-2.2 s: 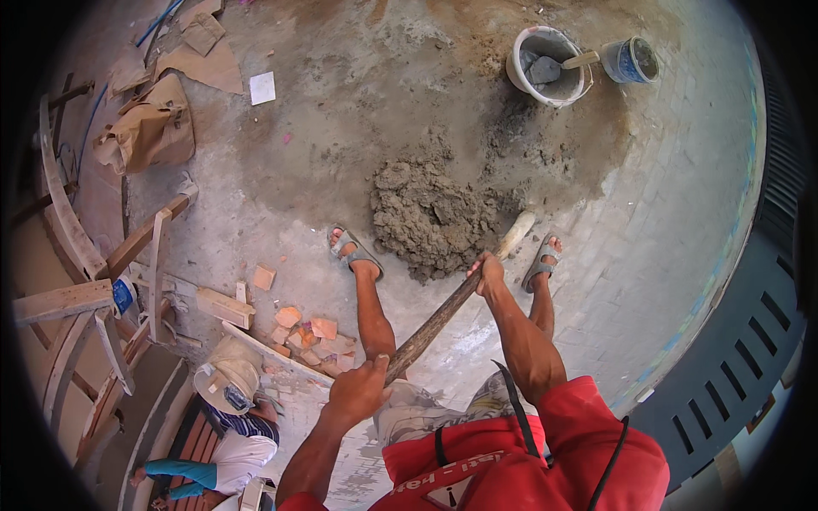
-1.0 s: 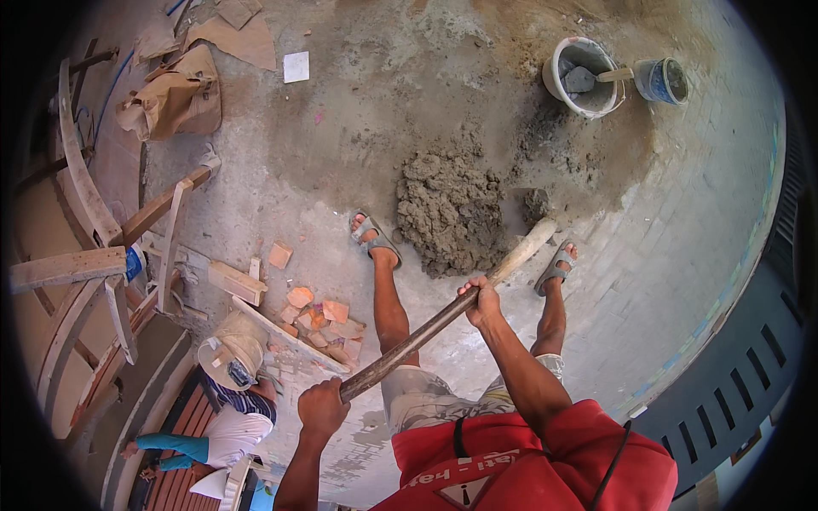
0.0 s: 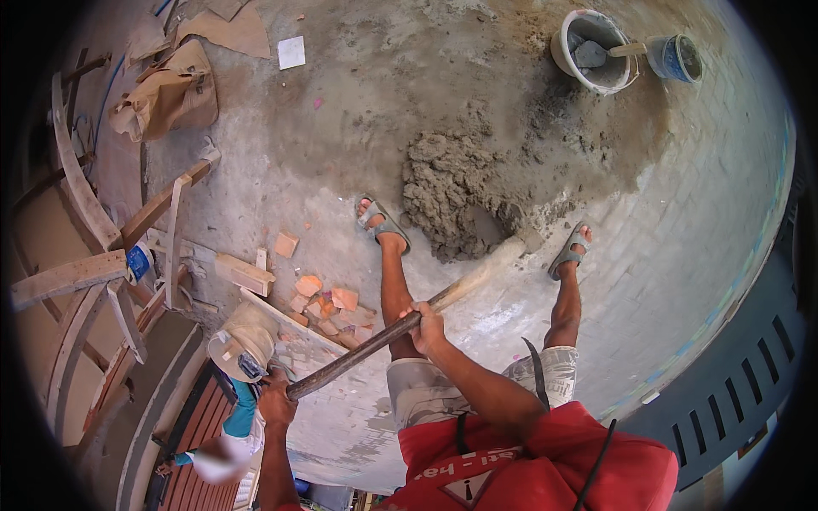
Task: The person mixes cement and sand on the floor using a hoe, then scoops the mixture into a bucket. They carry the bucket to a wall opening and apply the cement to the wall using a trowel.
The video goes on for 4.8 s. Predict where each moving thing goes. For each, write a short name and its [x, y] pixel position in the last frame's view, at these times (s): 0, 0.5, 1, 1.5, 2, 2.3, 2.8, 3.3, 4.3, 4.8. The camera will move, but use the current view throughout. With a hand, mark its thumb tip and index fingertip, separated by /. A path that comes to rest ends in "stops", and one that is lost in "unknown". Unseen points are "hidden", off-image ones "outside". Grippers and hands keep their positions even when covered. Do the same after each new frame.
wooden-handled hoe: [435, 304] [525, 297] [465, 285] [394, 253] [408, 310] [456, 284] [476, 280] [421, 257] [418, 355] [441, 299]
left hand: [291, 395]/[287, 387] [424, 385]/[417, 367] [384, 356]/[384, 319] [232, 277]/[237, 257] [231, 365]/[229, 351] [330, 396]/[320, 381] [364, 403]/[353, 384] [311, 362]/[303, 341] [262, 392]/[257, 385] [311, 416]/[292, 402]
right hand: [414, 302]/[415, 305] [542, 265]/[540, 270] [479, 253]/[481, 258] [430, 230]/[431, 234] [436, 287]/[436, 288] [479, 246]/[482, 249] [501, 233]/[500, 236] [448, 220]/[448, 224] [407, 357]/[416, 352] [468, 260]/[467, 264]

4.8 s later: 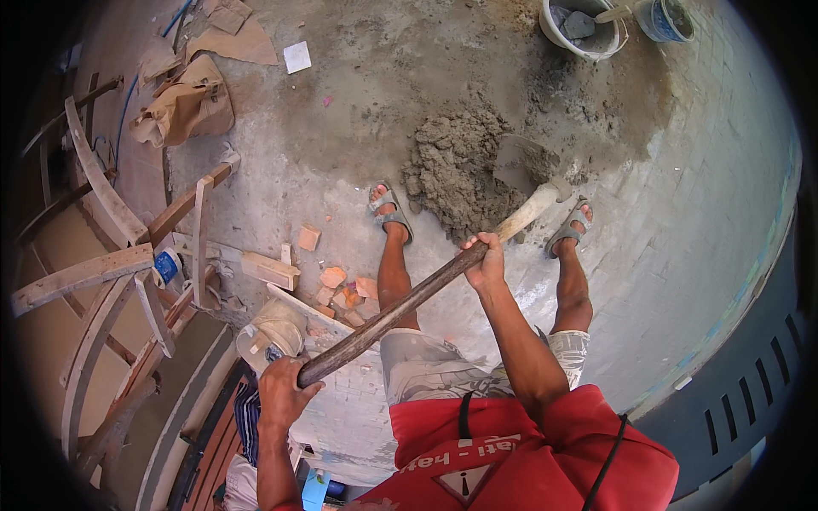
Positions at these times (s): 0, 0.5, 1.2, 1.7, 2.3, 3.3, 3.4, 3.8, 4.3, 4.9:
wooden-handled hoe: [454, 268] [451, 298] [389, 272] [401, 251] [431, 268] [487, 207] [491, 204] [449, 151] [400, 78] [484, 13]
small blue-and-white water bucket: [665, 19] [665, 19] [665, 19] [665, 19] [665, 19] [665, 19] [665, 19] [665, 19] [665, 19] [674, 45]
left hand: [326, 388]/[306, 373] [433, 268]/[423, 260] [235, 302]/[220, 296] [251, 233]/[254, 230] [294, 344]/[293, 353] [393, 293]/[391, 300] [394, 305]/[388, 305] [391, 320]/[366, 290] [294, 236]/[271, 190] [491, 66]/[430, 4]
right hand: [481, 233]/[481, 237] [467, 299]/[463, 300] [460, 239]/[457, 245] [416, 240]/[419, 240] [463, 230]/[463, 234] [519, 155]/[518, 160] [524, 145]/[523, 152] [466, 132]/[470, 131] [666, 99]/[666, 104] [682, 70]/[681, 67]

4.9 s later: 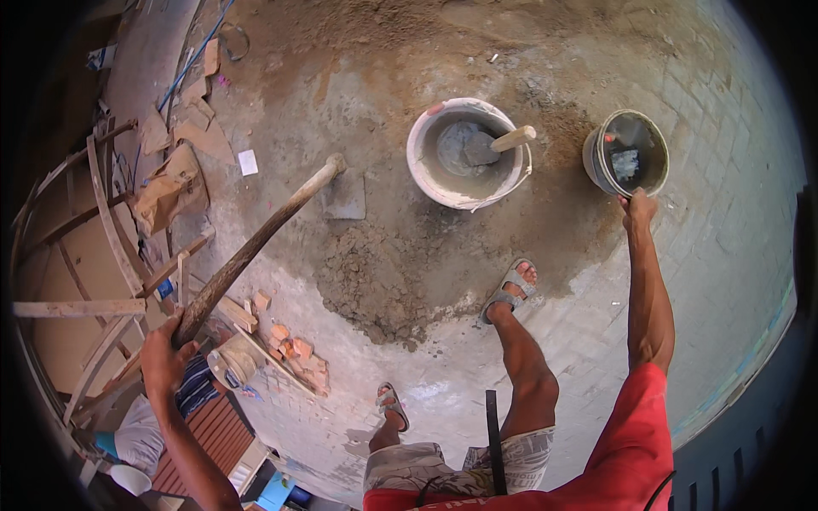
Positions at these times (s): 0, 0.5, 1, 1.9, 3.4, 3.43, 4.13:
wooden-handled hoe: [256, 243] [209, 315] [226, 316] [253, 318] [383, 336] [376, 339] [336, 381]
small blue-and-white water bucket: [626, 155] [450, 321] [391, 323] [527, 260] [493, 281] stops
left hand: [192, 350]/[177, 310] [201, 342]/[198, 325] [213, 353]/[217, 347] [250, 389]/[234, 368] [408, 442]/[402, 433] [399, 440]/[394, 431] [321, 441]/[317, 434]
right hand: [635, 189]/[638, 182] [505, 315]/[490, 276] [402, 291]/[395, 271] [550, 282]/[566, 266] [361, 346]/[368, 337] [360, 330]/[365, 324] [336, 370]/[338, 368]

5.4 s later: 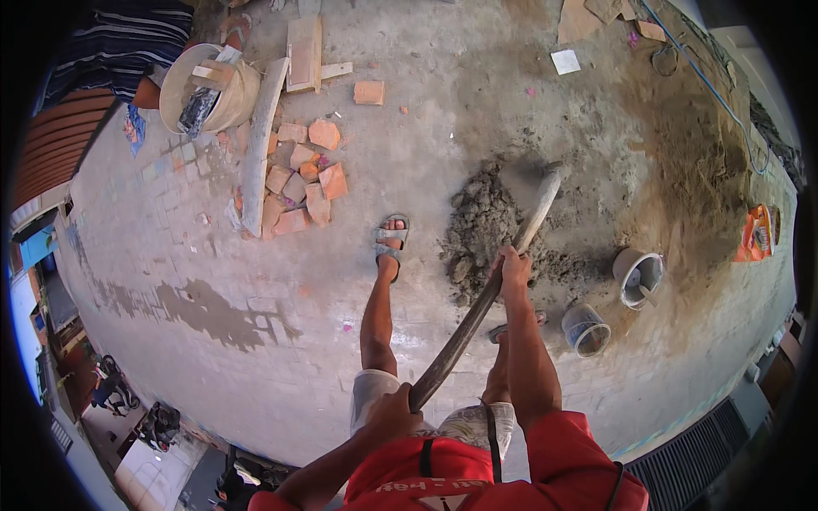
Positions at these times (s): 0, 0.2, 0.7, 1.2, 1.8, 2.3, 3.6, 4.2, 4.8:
wooden-handled hoe: [498, 278] [502, 273] [542, 217] [530, 302] [452, 295] [464, 335] [486, 309] [429, 335] [524, 305]
left hand: [417, 413]/[406, 395] [450, 390]/[437, 375] [548, 335]/[537, 327] [506, 405]/[496, 381] [314, 319]/[320, 307] [316, 416]/[310, 399] [402, 381]/[398, 354] [255, 342]/[258, 331] [427, 401]/[419, 376]
right hand: [504, 245]/[502, 253] [511, 232]/[509, 239] [530, 183]/[537, 190] [523, 261]/[523, 266] [448, 284]/[453, 283] [465, 320]/[466, 322] [503, 278]/[502, 280] [442, 322]/[444, 324] [535, 275]/[534, 278]

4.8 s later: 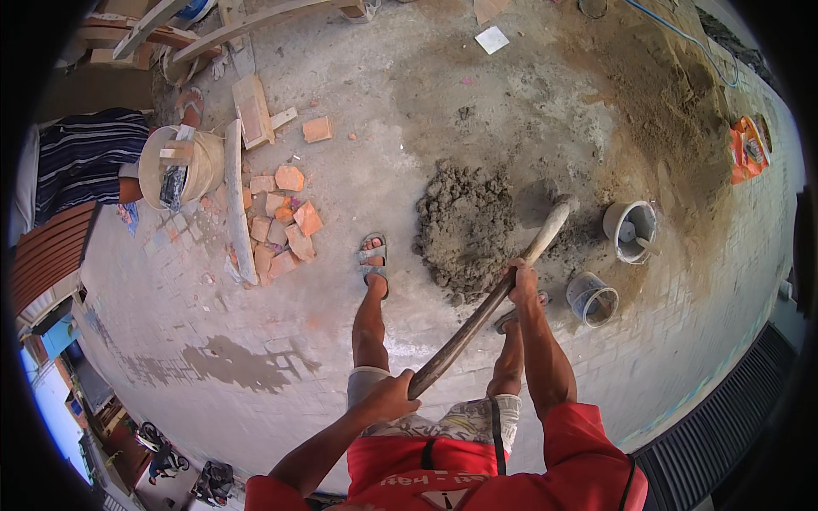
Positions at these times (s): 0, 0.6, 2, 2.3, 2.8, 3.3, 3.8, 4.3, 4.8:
wooden-handled hoe: [501, 291] [479, 293] [685, 328] [664, 320] [601, 291] [581, 313] [470, 222] [488, 306] [538, 310]
left hand: [419, 403]/[409, 380] [453, 405]/[433, 391] [702, 444]/[705, 412] [649, 414]/[643, 388] [501, 350]/[506, 324] [521, 438]/[512, 418] [514, 344]/[510, 329] [520, 422]/[519, 412] [578, 430]/[579, 411]
right hand: [511, 258]/[511, 262] [476, 261]/[475, 266] [661, 276]/[659, 278] [659, 277]/[657, 281] [605, 280]/[604, 280] [581, 285]/[581, 287] [451, 185]/[457, 190] [473, 275]/[482, 276] [509, 261]/[510, 267]

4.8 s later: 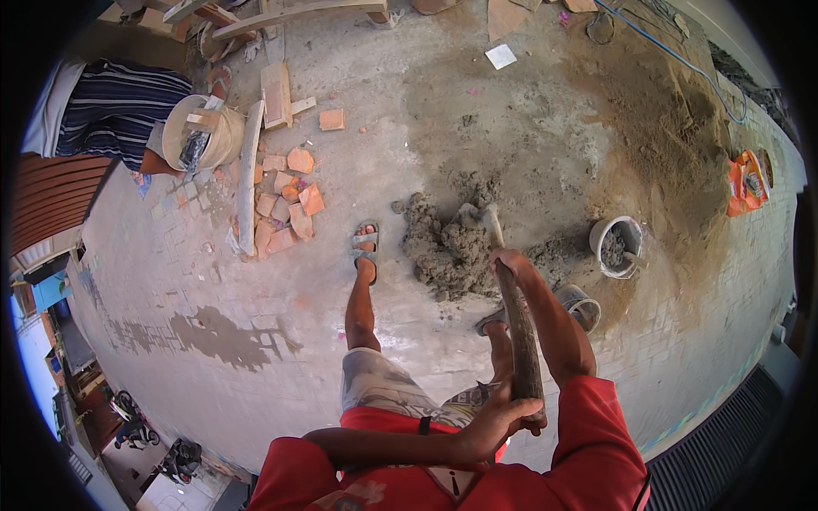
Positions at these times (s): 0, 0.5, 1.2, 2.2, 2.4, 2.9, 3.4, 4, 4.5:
wooden-handled hoe: [509, 291] [631, 338] [573, 304] [558, 295] [539, 268] [578, 241] [621, 263] [641, 251] [632, 236]
large white bucket: [617, 245] [617, 245] [617, 245] [617, 245] [617, 245] [617, 245] [617, 245] [616, 245] [628, 267]
left hand: [538, 399]/[541, 384] [659, 457]/[654, 417] [463, 335]/[465, 319] [429, 344]/[430, 327] [444, 349]/[449, 322] [555, 298]/[554, 261] [604, 282]/[603, 261] [637, 254]/[644, 227] [632, 216]/[631, 199]
right hand: [489, 254]/[490, 259] [607, 281]/[605, 287] [572, 299]/[574, 300] [552, 289]/[555, 289] [526, 253]/[525, 256] [611, 273]/[617, 284] [606, 256]/[612, 259] [624, 269]/[621, 269] [629, 272]/[628, 278]

